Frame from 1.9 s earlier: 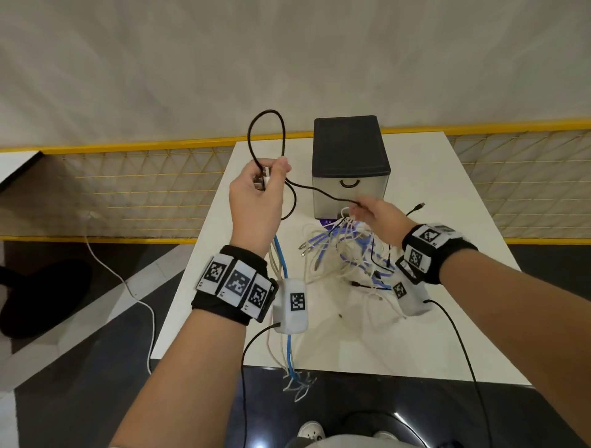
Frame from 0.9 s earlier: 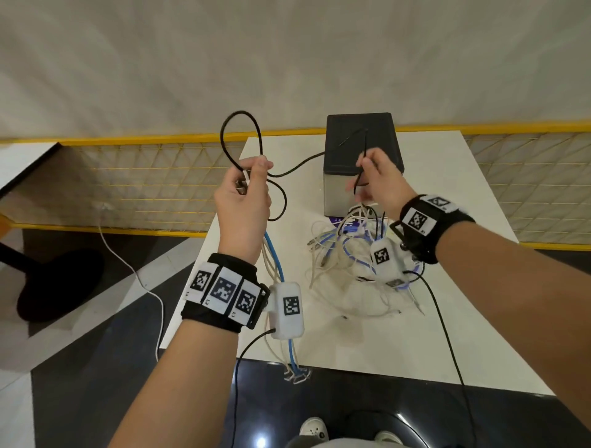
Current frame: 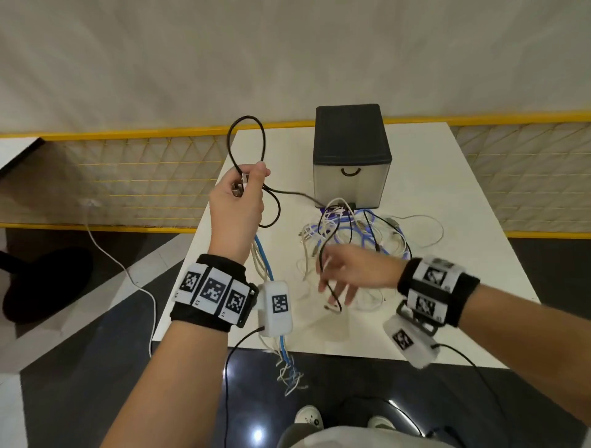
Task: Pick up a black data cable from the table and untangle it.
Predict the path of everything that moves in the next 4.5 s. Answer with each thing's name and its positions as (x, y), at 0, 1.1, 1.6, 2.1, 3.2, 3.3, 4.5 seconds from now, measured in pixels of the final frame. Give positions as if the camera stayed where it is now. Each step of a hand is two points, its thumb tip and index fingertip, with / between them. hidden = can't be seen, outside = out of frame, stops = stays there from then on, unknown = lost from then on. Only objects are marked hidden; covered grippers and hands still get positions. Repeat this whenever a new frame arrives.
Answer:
bundle of blue and white cables: (262, 259) (285, 329) (283, 300) (301, 305) (302, 292) (302, 288) (307, 237)
thick black data cable: (273, 190) (289, 324) (290, 307) (311, 317) (329, 315) (328, 314) (336, 260)
tangle of blue, white and black cables: (356, 236) (356, 236) (356, 236) (356, 236) (347, 243) (347, 244) (364, 251)
left hand: (259, 166)/(267, 174) (318, 255)/(315, 276) (256, 193)/(256, 230) (294, 203)/(289, 241) (309, 207)/(304, 235) (308, 202)/(303, 231) (294, 138)/(304, 160)
right hand: (323, 273)/(323, 273) (286, 329)/(306, 300) (308, 357)/(313, 363) (323, 372)/(319, 365) (371, 234)/(363, 230) (372, 230)/(364, 229) (330, 209)/(328, 223)

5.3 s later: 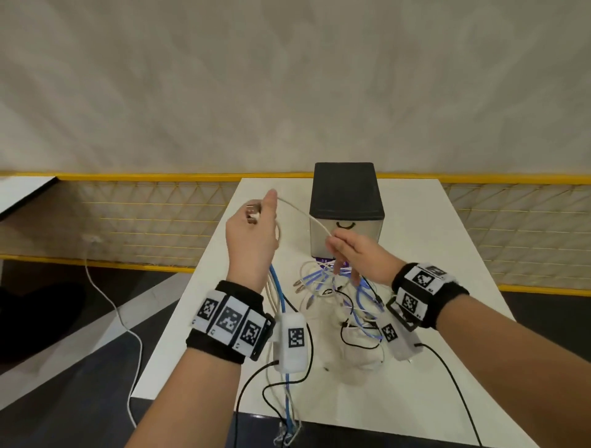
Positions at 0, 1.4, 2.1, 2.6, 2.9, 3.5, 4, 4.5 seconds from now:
bundle of blue and white cables: (277, 291) (270, 288) (267, 280) (276, 299) (253, 303) (247, 369) (279, 397) (271, 386)
thick black data cable: (310, 342) (249, 382) (254, 373) (257, 388) (273, 375) (275, 413) (289, 410) (301, 408)
white data cable: (307, 215) (313, 213) (302, 205) (321, 196) (289, 280) (299, 397) outside (284, 385)
left hand: (270, 189)/(276, 209) (287, 188)/(286, 199) (276, 177)/(273, 187) (321, 219)/(313, 224) (281, 238)/(289, 206) (267, 285)/(273, 247) (308, 300)/(319, 295) (258, 275)/(268, 276)
right hand: (332, 238)/(331, 253) (334, 238)/(333, 247) (338, 252)/(338, 263) (335, 194)/(330, 195) (320, 304)/(321, 311) outside (259, 391)/(254, 390) (285, 437)/(280, 399)

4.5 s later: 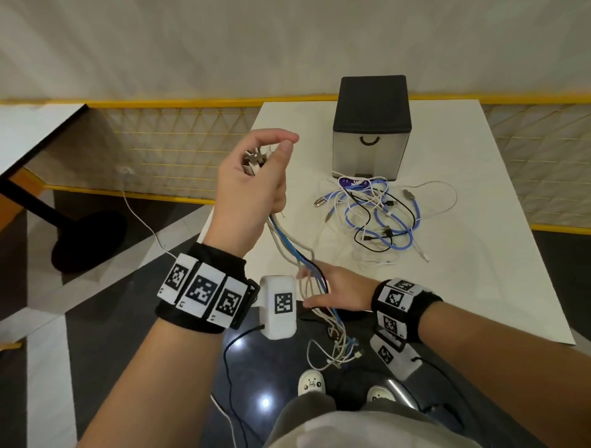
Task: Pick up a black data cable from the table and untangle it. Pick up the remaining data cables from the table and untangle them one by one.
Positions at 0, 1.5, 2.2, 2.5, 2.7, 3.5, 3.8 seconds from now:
bundle of blue and white cables: (294, 254) (271, 227) (294, 226) (308, 202) (304, 201) (284, 225) (304, 196)
white data cable: hidden hidden (342, 145) (345, 139) (351, 120) (348, 130) (342, 153)
tangle of blue, white and black cables: (374, 214) (374, 214) (357, 185) (370, 154) (370, 154) (369, 185) (345, 202)
left hand: (284, 146)/(293, 144) (269, 155)/(272, 171) (306, 152)/(313, 167) (315, 124)/(326, 129) (328, 130)/(336, 138) (306, 159)/(309, 158) (332, 130)/(339, 130)
right hand: (304, 302)/(300, 278) (327, 202)/(319, 195) (348, 148)/(345, 161) (334, 195)/(329, 209) (362, 140)/(343, 150) (356, 107)/(342, 116) (337, 175)/(334, 187)

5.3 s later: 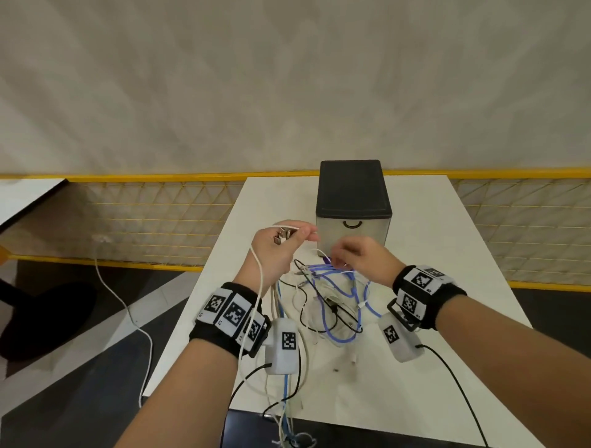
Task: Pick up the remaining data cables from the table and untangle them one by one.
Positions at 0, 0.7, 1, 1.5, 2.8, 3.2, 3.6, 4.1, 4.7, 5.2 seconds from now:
bundle of blue and white cables: (279, 305) (288, 304) (284, 293) (263, 333) (252, 372) (239, 345) (237, 361) (248, 426) (250, 400) (286, 370)
white data cable: (259, 259) (322, 214) (314, 256) (319, 246) (320, 277) (285, 245) (326, 250) outside outside (293, 359)
left hand: (304, 226)/(312, 228) (307, 222)/(302, 209) (278, 206)/(282, 218) (310, 254)/(305, 261) (301, 264)/(286, 220) (227, 222)/(232, 244) (260, 247)/(259, 270) (313, 395)/(343, 341) (290, 359)/(338, 321) (304, 281)/(310, 285)
right hand: (334, 251)/(332, 259) (331, 225)/(322, 238) (313, 269)/(312, 290) (335, 249)/(342, 271) (343, 287)/(339, 309) (358, 295)/(353, 312) (326, 333)/(324, 354) (365, 420)/(364, 419) (332, 404)/(315, 421) (292, 402)/(290, 403)

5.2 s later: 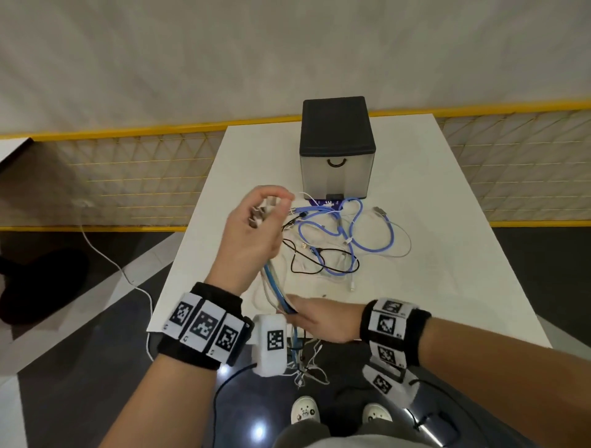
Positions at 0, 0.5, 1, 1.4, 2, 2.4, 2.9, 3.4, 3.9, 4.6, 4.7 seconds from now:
bundle of blue and white cables: (275, 286) (248, 286) (247, 304) (247, 322) (270, 256) (270, 271) (271, 231) (261, 225) (274, 274) (255, 283) (230, 272)
thin white data cable: hidden (283, 282) (277, 236) (306, 217) (308, 210) (304, 167) (288, 201) (280, 205) (335, 210) (308, 192) (290, 198)
left hand: (287, 203)/(293, 205) (244, 205)/(245, 223) (277, 241)/(272, 244) (301, 288)/(300, 289) (297, 194)/(298, 182) (320, 220)/(317, 212) (270, 155)/(271, 157) (234, 134)/(243, 128) (339, 218)/(333, 229) (282, 182)/(273, 191) (233, 164)/(227, 173)
right hand: (283, 317)/(282, 319) (294, 284)/(278, 283) (276, 230)/(273, 228) (294, 168)/(298, 158) (322, 205)/(315, 205) (313, 153)/(300, 144) (318, 223)/(300, 225) (328, 243)/(320, 246) (335, 186)/(330, 193) (332, 216)/(327, 236) (338, 228)/(336, 246)

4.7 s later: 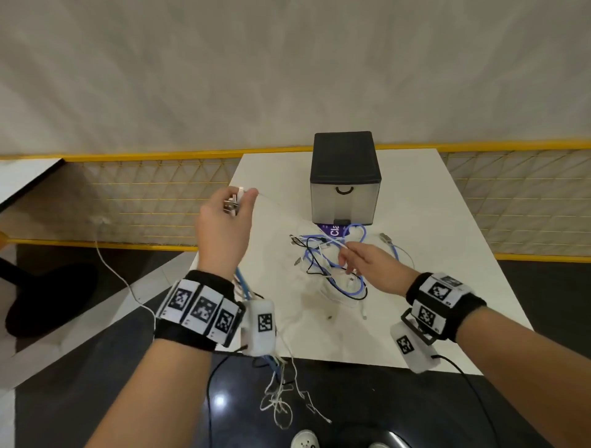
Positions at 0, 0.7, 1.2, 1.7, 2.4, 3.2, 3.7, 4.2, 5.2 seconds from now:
bundle of blue and white cables: (243, 285) (230, 277) (241, 322) (254, 356) (296, 316) (296, 293) (292, 294) (291, 301) (295, 293)
thin white data cable: (300, 220) (269, 196) (307, 288) (307, 380) (300, 342) hidden hidden hidden hidden
short white cable: hidden hidden hidden hidden hidden (349, 306) (327, 289) (331, 210) (322, 236)
left hand: (252, 187)/(246, 194) (215, 169)/(215, 173) (278, 242)/(272, 255) (302, 297)/(308, 272) (312, 239)/(321, 230) (283, 216)/(289, 222) (277, 219)/(282, 227) (299, 225)/(293, 220) (286, 214)/(283, 226)
right hand: (344, 249)/(343, 266) (327, 233)/(324, 248) (316, 331)/(315, 345) (309, 415)/(313, 408) (288, 322)/(288, 335) (341, 267)/(344, 270) (317, 273)/(324, 271) (342, 206)/(345, 205) (343, 244)/(344, 258)

